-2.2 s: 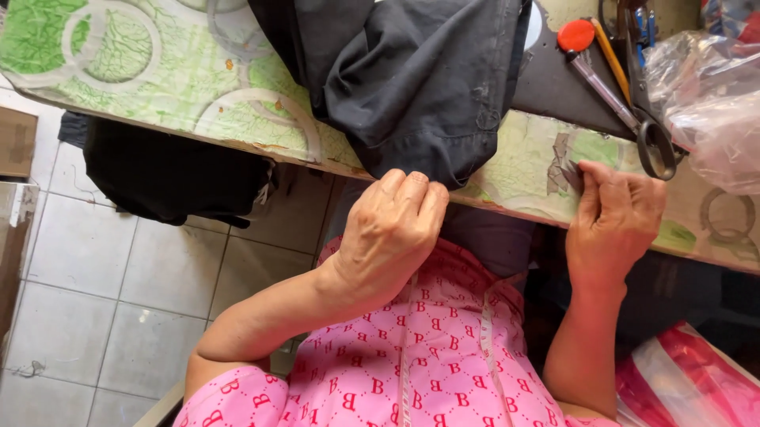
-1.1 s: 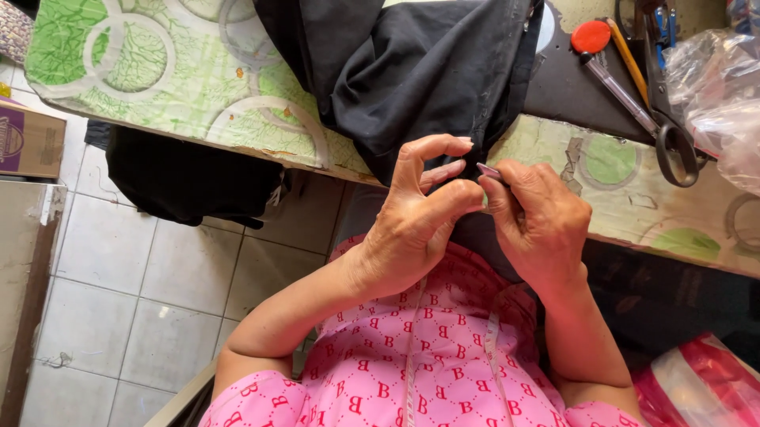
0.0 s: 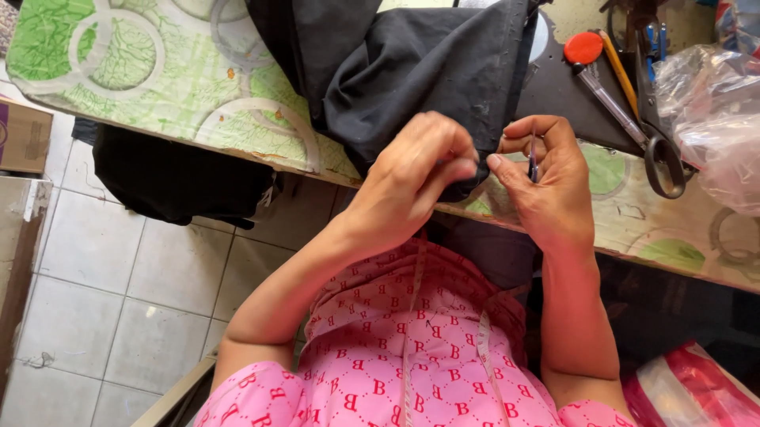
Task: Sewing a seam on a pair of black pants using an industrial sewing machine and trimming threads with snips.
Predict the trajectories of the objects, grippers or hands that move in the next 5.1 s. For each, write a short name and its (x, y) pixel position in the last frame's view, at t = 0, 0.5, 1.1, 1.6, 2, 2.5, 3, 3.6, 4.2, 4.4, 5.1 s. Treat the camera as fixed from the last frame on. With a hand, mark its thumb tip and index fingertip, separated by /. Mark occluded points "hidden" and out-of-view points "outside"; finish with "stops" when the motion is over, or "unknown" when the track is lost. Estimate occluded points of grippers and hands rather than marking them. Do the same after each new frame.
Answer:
black pants: (410, 77) (398, 66) (391, 52) (387, 49) (391, 44) (396, 43) (394, 41) (395, 30) (452, 58) (382, 20) (385, 53)
blue thread snips: (533, 163) (537, 160) (522, 145) (547, 95) (578, 65) (576, 66) (610, 130) (618, 158) stops
left hand: (478, 170)/(469, 170) (503, 168)/(498, 116) (495, 168)/(489, 130) (493, 167)/(490, 130) (496, 167)/(493, 130) (497, 167)/(495, 129) (500, 163)/(503, 145) (476, 185)/(449, 167) (408, 87)/(419, 51) (450, 154)/(438, 166) (504, 160)/(474, 138)
right hand: (498, 156)/(517, 131) (497, 159)/(508, 121) (541, 152)/(487, 95) (540, 90)/(503, 60) (546, 65)/(517, 51) (548, 63)/(521, 62) (601, 141)/(607, 106) (506, 143)/(488, 116) (516, 131)/(514, 116) (515, 155)/(496, 135) (513, 185)/(492, 184)

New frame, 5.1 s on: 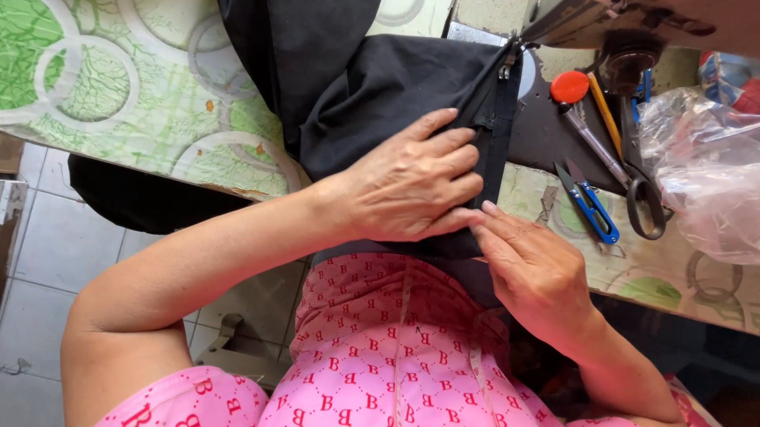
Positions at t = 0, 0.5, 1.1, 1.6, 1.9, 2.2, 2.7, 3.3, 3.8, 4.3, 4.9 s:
black pants: (368, 101) (365, 95) (366, 91) (367, 84) (368, 84) (370, 82) (370, 77) (369, 69) (371, 51) (383, 36) (383, 44)
left hand: (486, 219)/(457, 188) (483, 203)/(452, 170) (486, 203)/(484, 135) (486, 208)/(491, 138) (486, 207)/(490, 141) (489, 204)/(487, 140) (491, 196)/(493, 136) (487, 193)/(491, 132) (486, 171)/(491, 114) (489, 150)/(495, 93) (492, 148)/(477, 112)
right hand: (496, 238)/(474, 233) (492, 235)/(470, 229) (525, 123)/(520, 112) (510, 121)/(510, 117) (509, 123)/(507, 115) (509, 126)/(503, 118) (504, 132)/(508, 120) (506, 128)/(506, 111) (509, 115)/(508, 96) (514, 106)/(511, 76) (523, 109)/(510, 76)

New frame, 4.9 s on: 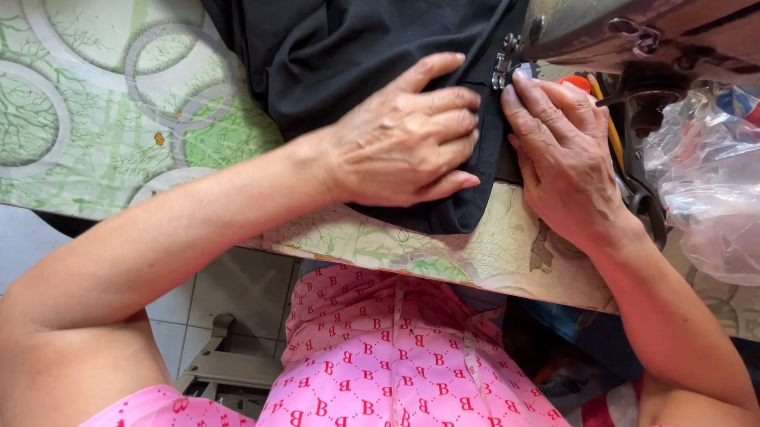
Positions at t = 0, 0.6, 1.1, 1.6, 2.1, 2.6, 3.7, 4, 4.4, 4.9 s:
black pants: (356, 59) (379, 103) (376, 107) (375, 107) (376, 106) (376, 105) (364, 57) (360, 47) (364, 34) (370, 13)
left hand: (486, 184)/(468, 137) (490, 245)/(473, 246) (487, 246)/(476, 238) (482, 238)/(469, 241) (484, 239)/(475, 243) (495, 252)/(478, 245) (482, 220)/(483, 164) (484, 213)/(477, 168) (489, 195)/(480, 151) (494, 166)/(492, 120)
right hand: (519, 128)/(504, 93) (501, 143)/(497, 138) (493, 148)/(496, 137) (490, 148)/(493, 134) (499, 143)/(496, 134) (498, 144)/(496, 134) (484, 183)/(494, 142) (484, 179)/(495, 139) (489, 165)/(500, 124) (499, 141)/(506, 98)

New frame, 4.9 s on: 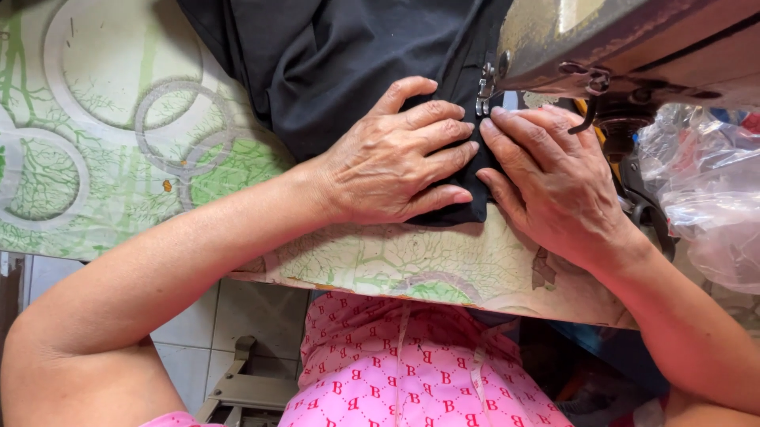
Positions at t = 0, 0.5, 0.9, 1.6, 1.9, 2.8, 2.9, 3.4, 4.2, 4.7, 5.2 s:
black pants: (344, 62) (354, 74) (376, 113) (376, 134) (380, 129) (359, 112) (358, 112) (354, 114) (364, 101) (360, 92) (349, 77)
left hand: (473, 195)/(470, 149) (473, 175)/(447, 189) (475, 248)/(464, 240) (472, 247)/(470, 262) (484, 275)/(479, 251) (462, 249)/(452, 186) (462, 250)/(452, 188) (462, 252)/(462, 189) (465, 239)/(461, 200) (469, 229)/(456, 193) (454, 172)/(441, 167)
right hand: (482, 167)/(484, 126) (484, 157)/(483, 133) (487, 159)/(484, 142) (478, 193)/(483, 146) (490, 220)/(483, 158) (471, 228)/(485, 177) (472, 227)/(484, 181) (471, 225)/(477, 174) (474, 225)/(480, 178) (476, 213)/(482, 168) (477, 198)/(481, 151)

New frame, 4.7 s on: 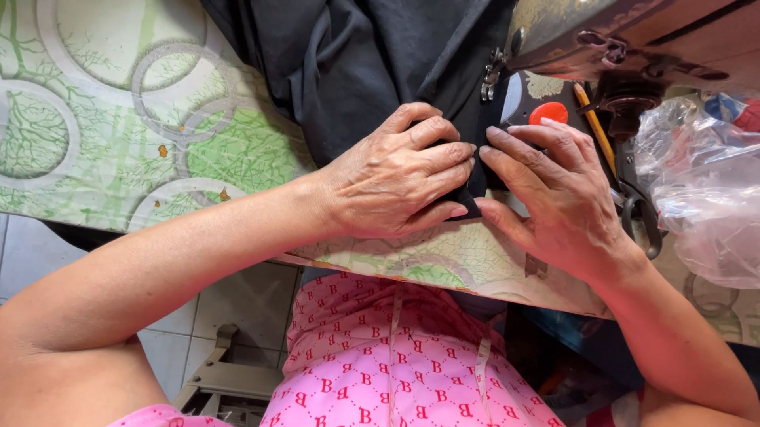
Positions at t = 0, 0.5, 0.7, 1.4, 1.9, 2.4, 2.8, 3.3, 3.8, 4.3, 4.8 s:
black pants: (370, 65) (360, 50) (369, 67) (368, 113) (366, 112) (367, 115) (359, 97) (351, 80) (344, 76) (350, 56) (350, 41)
left hand: (472, 207)/(460, 172) (458, 154)/(445, 147) (473, 180)/(455, 184) (474, 248)/(467, 250) (478, 247)/(470, 251) (476, 250)/(469, 256) (496, 261)/(451, 212) (466, 231)/(465, 180) (465, 218)/(462, 175) (470, 192)/(457, 157) (473, 175)/(463, 134)
right hand: (477, 196)/(485, 151) (479, 180)/(486, 134) (481, 181)/(488, 136) (494, 195)/(491, 165) (516, 182)/(488, 172) (477, 201)/(481, 177) (476, 218)/(479, 181) (473, 216)/(481, 177) (473, 210)/(480, 172) (475, 189)/(484, 152) (479, 167)/(486, 131)

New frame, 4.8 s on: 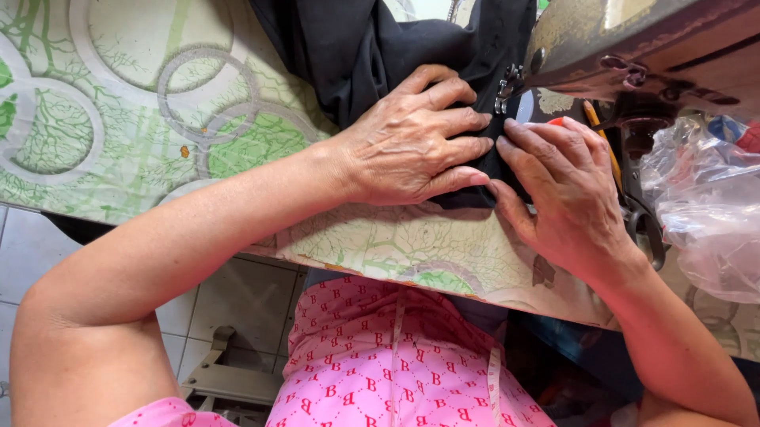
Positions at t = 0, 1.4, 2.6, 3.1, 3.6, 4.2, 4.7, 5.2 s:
black pants: (374, 53) (379, 82) (380, 73) (376, 65) (382, 60) (389, 41) (390, 34) (393, 34)
left hand: (489, 185)/(479, 146) (473, 207)/(456, 199) (481, 224)/(483, 173) (479, 221)/(482, 178) (480, 204)/(484, 165) (479, 174)/(488, 141) (481, 162)/(492, 124) (490, 146)/(481, 139)
right hand: (492, 178)/(499, 144) (496, 195)/(488, 178) (494, 196)/(495, 179) (495, 193)/(493, 176) (506, 183)/(497, 163) (527, 165)/(504, 139) (536, 152)/(506, 122) (525, 160)/(500, 137)

